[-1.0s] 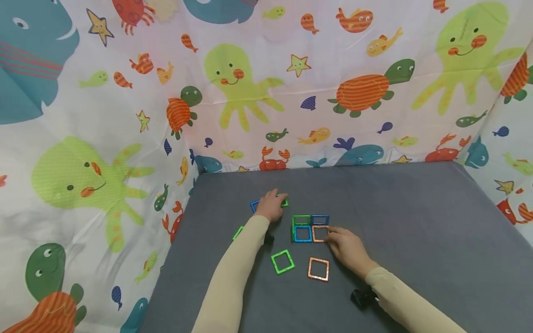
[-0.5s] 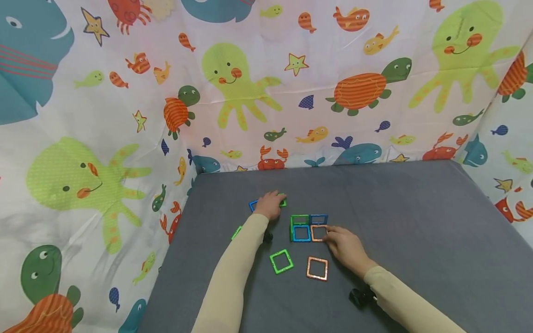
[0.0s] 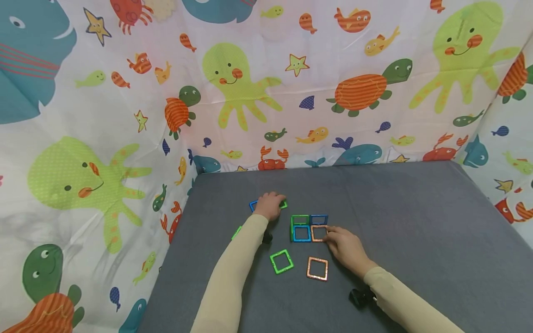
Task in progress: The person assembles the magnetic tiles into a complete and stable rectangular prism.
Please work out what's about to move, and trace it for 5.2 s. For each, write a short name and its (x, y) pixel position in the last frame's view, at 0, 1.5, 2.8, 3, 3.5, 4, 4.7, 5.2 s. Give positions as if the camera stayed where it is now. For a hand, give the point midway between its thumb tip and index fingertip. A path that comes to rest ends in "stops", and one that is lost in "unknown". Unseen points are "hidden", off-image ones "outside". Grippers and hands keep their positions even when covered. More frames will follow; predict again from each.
green square magnetic tile: (282, 203) (302, 218) (301, 224) stops
left hand: (285, 201) (307, 216) (307, 222) (308, 222) (308, 222) (301, 222) (298, 222) (295, 226)

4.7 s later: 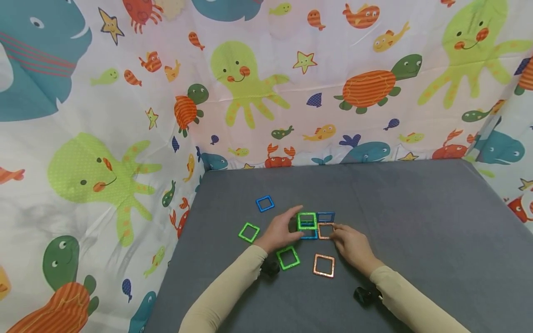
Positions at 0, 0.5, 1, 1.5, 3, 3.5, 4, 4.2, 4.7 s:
right hand: (332, 237) (332, 237) (332, 237) (318, 240) (320, 230) (318, 220) (319, 218) (320, 218) (318, 233)

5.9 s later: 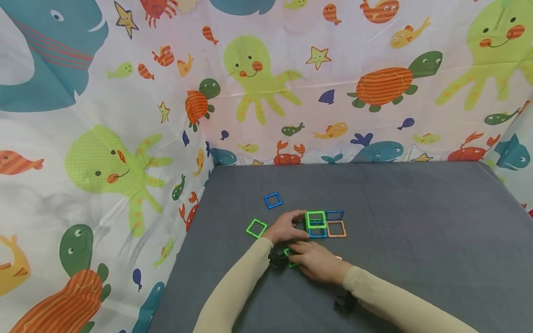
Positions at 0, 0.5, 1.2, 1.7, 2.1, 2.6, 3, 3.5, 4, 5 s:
green square magnetic tile: (292, 258) (303, 265) (313, 270) (322, 267) (334, 251) (351, 233) (354, 227) (348, 224) stops
right hand: (294, 261) (303, 270) (311, 268) (318, 258) (334, 239) (351, 223) (352, 218) (348, 215) stops

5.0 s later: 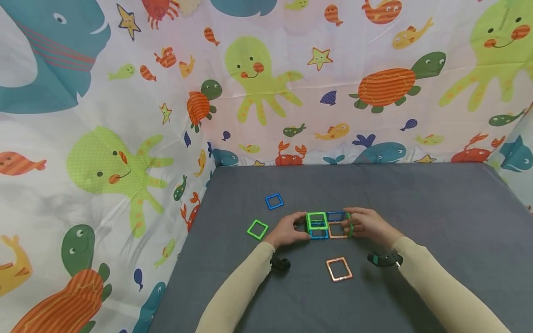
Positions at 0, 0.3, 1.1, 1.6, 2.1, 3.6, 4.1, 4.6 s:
right hand: (347, 214) (347, 214) (347, 218) (345, 218) (345, 219) (358, 229) (347, 264) (338, 273)

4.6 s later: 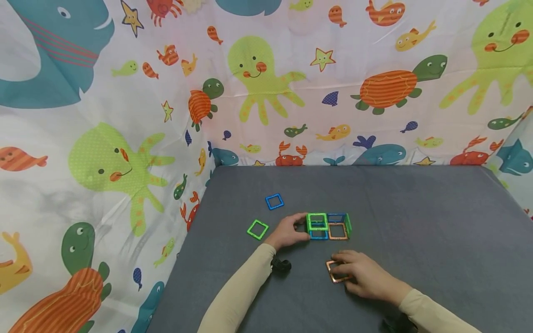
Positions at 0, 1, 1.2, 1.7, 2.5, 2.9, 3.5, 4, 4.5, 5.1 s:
orange square magnetic tile: (337, 271) (333, 265) (335, 255) (336, 229) (338, 220) stops
right hand: (338, 274) (334, 268) (335, 259) (336, 233) (335, 219) (336, 223) (336, 224) (335, 224) (336, 222) (342, 220)

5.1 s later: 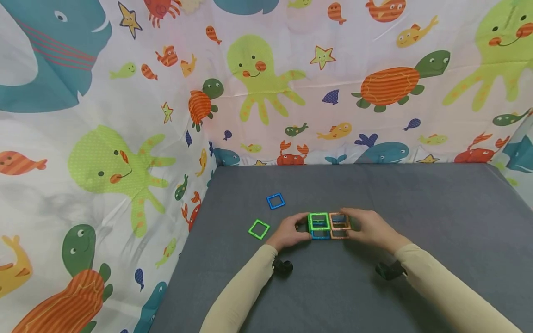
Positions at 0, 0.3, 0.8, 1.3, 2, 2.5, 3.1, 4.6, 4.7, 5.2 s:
green square magnetic tile: (318, 221) (318, 221) (318, 221) (318, 221) (320, 224) (321, 230) (325, 227) (328, 219) stops
green square magnetic tile: (348, 226) (348, 226) (348, 226) (348, 226) (349, 239) (345, 262) (336, 262) (328, 254) stops
orange square magnetic tile: (339, 221) (339, 221) (339, 221) (339, 221) (340, 231) (336, 247) (332, 247) (327, 238) stops
multicolored magnetic tile box structure: (329, 226) (329, 226) (329, 226) (329, 226) (330, 232) (331, 244) (330, 243) (328, 235) stops
right hand: (344, 219) (345, 219) (345, 220) (345, 221) (345, 227) (343, 233) (339, 238) (337, 231) stops

